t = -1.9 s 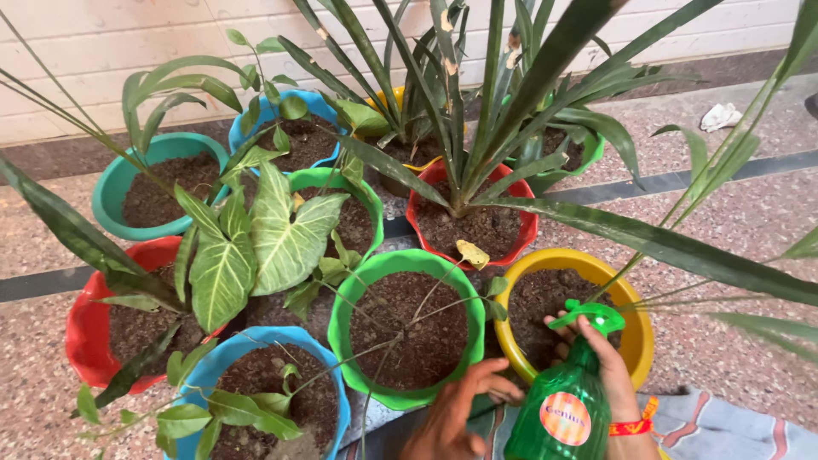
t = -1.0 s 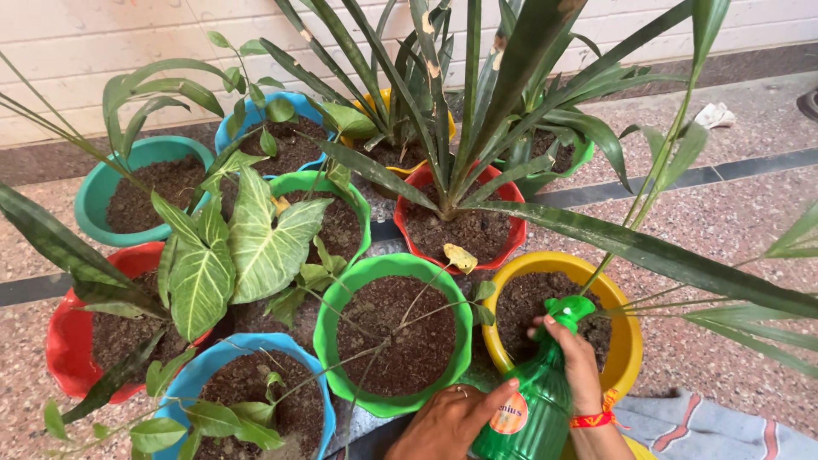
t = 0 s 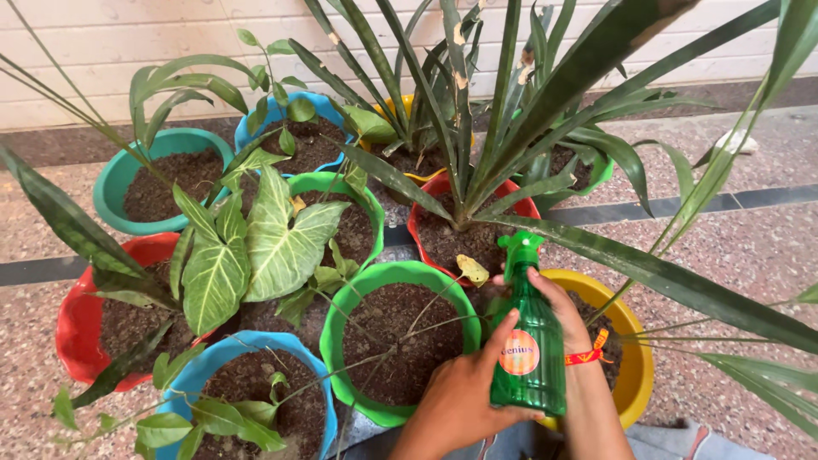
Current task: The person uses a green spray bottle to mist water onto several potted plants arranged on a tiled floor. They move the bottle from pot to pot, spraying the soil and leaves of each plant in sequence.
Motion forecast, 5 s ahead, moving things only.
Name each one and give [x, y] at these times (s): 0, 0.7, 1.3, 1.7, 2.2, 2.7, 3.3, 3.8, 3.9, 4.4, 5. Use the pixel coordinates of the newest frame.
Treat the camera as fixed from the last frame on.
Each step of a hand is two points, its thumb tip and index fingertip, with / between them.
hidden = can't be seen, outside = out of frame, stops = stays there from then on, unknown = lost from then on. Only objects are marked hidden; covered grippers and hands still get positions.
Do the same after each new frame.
green spray bottle: [527, 335] [520, 342] [521, 344] [521, 342] [521, 344] [523, 345] [479, 407] [419, 442] [413, 447] [417, 441] [414, 438]
left hand: [531, 420]/[506, 314] [524, 419]/[501, 315] [515, 426]/[501, 320] [517, 427]/[499, 319] [518, 429]/[499, 323] [523, 431]/[500, 322] [490, 398]/[448, 319] [431, 410]/[414, 367] [425, 412]/[420, 382] [425, 398]/[421, 375] [420, 399]/[409, 365]
right hand: [530, 270]/[504, 265] [523, 274]/[502, 275] [528, 281]/[502, 277] [529, 279]/[507, 276] [524, 275]/[503, 277] [524, 276]/[504, 281] [453, 348]/[463, 327] [435, 368]/[438, 368] [434, 374]/[439, 376] [433, 381]/[439, 378] [432, 385]/[438, 378]

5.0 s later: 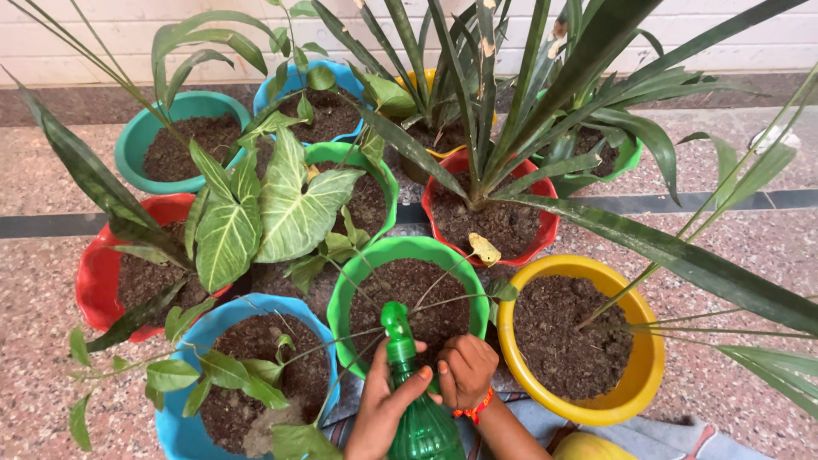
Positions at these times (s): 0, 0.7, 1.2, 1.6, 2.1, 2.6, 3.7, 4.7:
green spray bottle: [417, 411] [417, 422] [289, 441] outside outside outside [465, 362] [411, 269]
left hand: [424, 375]/[415, 341] [423, 376]/[419, 346] [243, 391]/[246, 330] [274, 451]/[232, 385] [277, 455]/[272, 382] [269, 459]/[251, 401] [493, 391]/[430, 315] [418, 333]/[369, 301]
right hand: [437, 362]/[443, 357] [438, 364]/[443, 359] [436, 368]/[439, 363] [440, 366]/[443, 362] [441, 366]/[443, 362] [440, 367]/[442, 363] [472, 355]/[449, 290] [390, 212]/[378, 225]

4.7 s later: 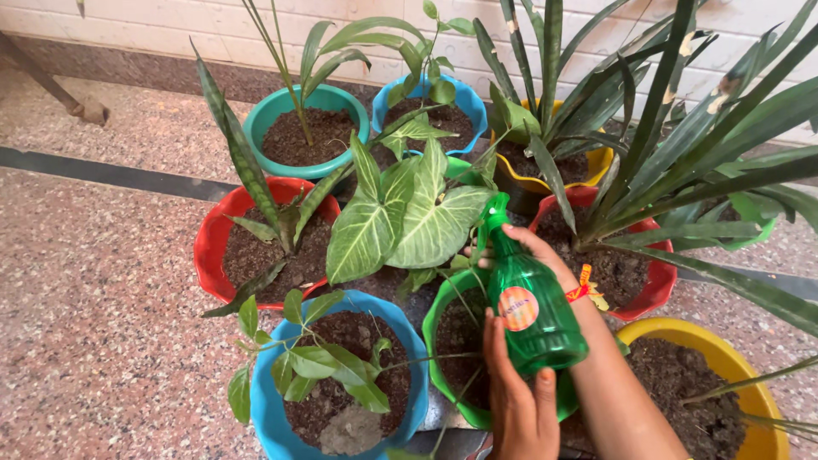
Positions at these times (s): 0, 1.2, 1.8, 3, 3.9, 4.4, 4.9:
green spray bottle: [529, 294] [536, 301] [535, 312] [531, 312] [534, 312] [576, 330] [583, 341]
left hand: [544, 365]/[490, 318] [560, 375]/[508, 323] [579, 401]/[509, 333] [570, 390]/[501, 326] [573, 388]/[502, 322] [594, 413]/[541, 336] [594, 414]/[550, 338]
right hand: [507, 230]/[487, 239] [526, 234]/[492, 235] [519, 240]/[481, 241] [515, 242]/[483, 242] [513, 242]/[483, 243] [560, 253]/[527, 252] [565, 263]/[542, 264]

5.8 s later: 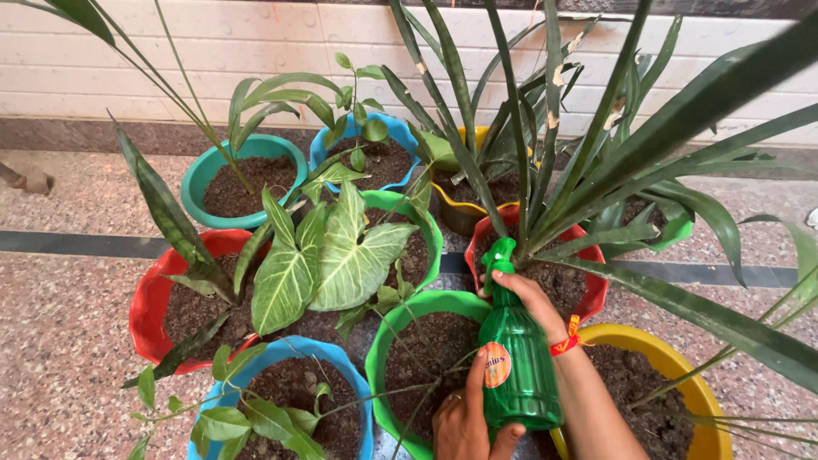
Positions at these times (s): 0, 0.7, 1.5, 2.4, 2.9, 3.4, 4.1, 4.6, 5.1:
green spray bottle: [515, 349] [514, 348] [512, 349] [514, 347] [515, 348] [512, 348] [559, 393] [568, 384] [568, 385]
left hand: [518, 423]/[474, 352] [527, 419]/[475, 350] [528, 418]/[475, 351] [528, 417]/[476, 352] [528, 418]/[476, 353] [525, 415]/[474, 350] [530, 430]/[530, 384] outside/[535, 375] [558, 457]/[534, 378]
right hand: [501, 274]/[486, 280] [496, 274]/[485, 284] [495, 274]/[481, 283] [493, 274]/[484, 285] [493, 276]/[485, 286] [492, 275]/[482, 287] [564, 309]/[538, 299] [588, 307]/[564, 303] [584, 307]/[561, 300]

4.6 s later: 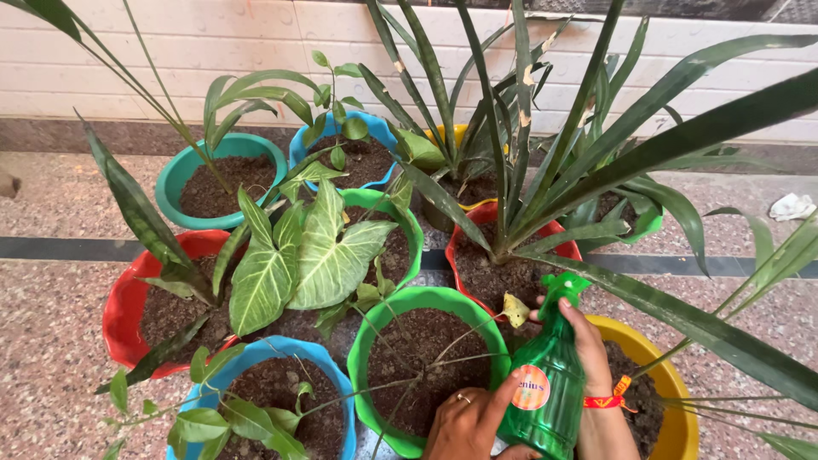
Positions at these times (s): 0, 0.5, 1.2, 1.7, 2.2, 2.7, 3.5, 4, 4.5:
green spray bottle: [546, 378] [547, 380] [548, 381] [548, 384] [547, 383] [546, 383] [554, 391] [473, 426] [472, 426]
left hand: [538, 454]/[513, 371] [536, 450]/[512, 373] [534, 449]/[518, 375] [505, 420]/[523, 378] [508, 420]/[519, 373] [514, 427]/[519, 375] [522, 457]/[518, 382] outside/[469, 434] [447, 453]/[465, 430]
right hand: [566, 303]/[543, 299] [562, 303]/[540, 297] [559, 302]/[540, 297] [556, 304]/[536, 297] [556, 303]/[533, 298] [556, 305]/[536, 297] [555, 306]/[528, 299] [439, 371]/[430, 372] [439, 372]/[426, 361]

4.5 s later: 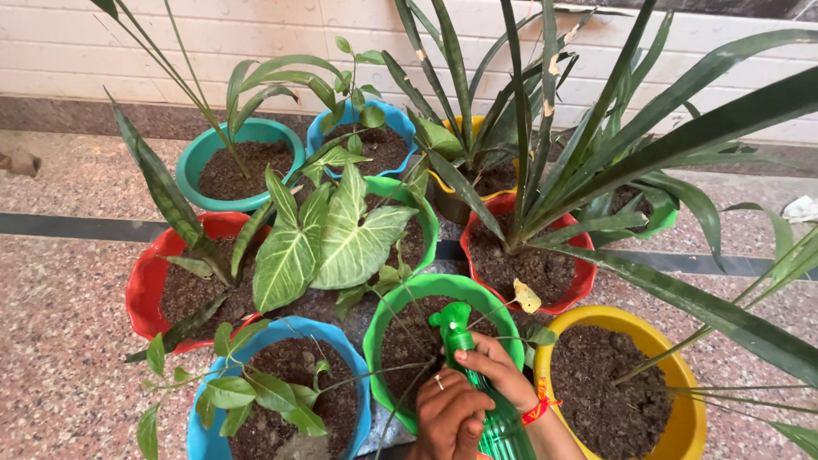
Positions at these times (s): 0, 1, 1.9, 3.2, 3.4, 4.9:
green spray bottle: [491, 404] [488, 406] [487, 406] [565, 401] stops
left hand: [473, 423]/[487, 406] [473, 425]/[487, 411] [458, 406]/[476, 398] [553, 444]/[551, 372] [556, 444]/[552, 374] [559, 434]/[551, 372]
right hand: [457, 354]/[442, 344] [459, 360]/[438, 348] [458, 355]/[438, 347] [604, 339]/[587, 342] stops

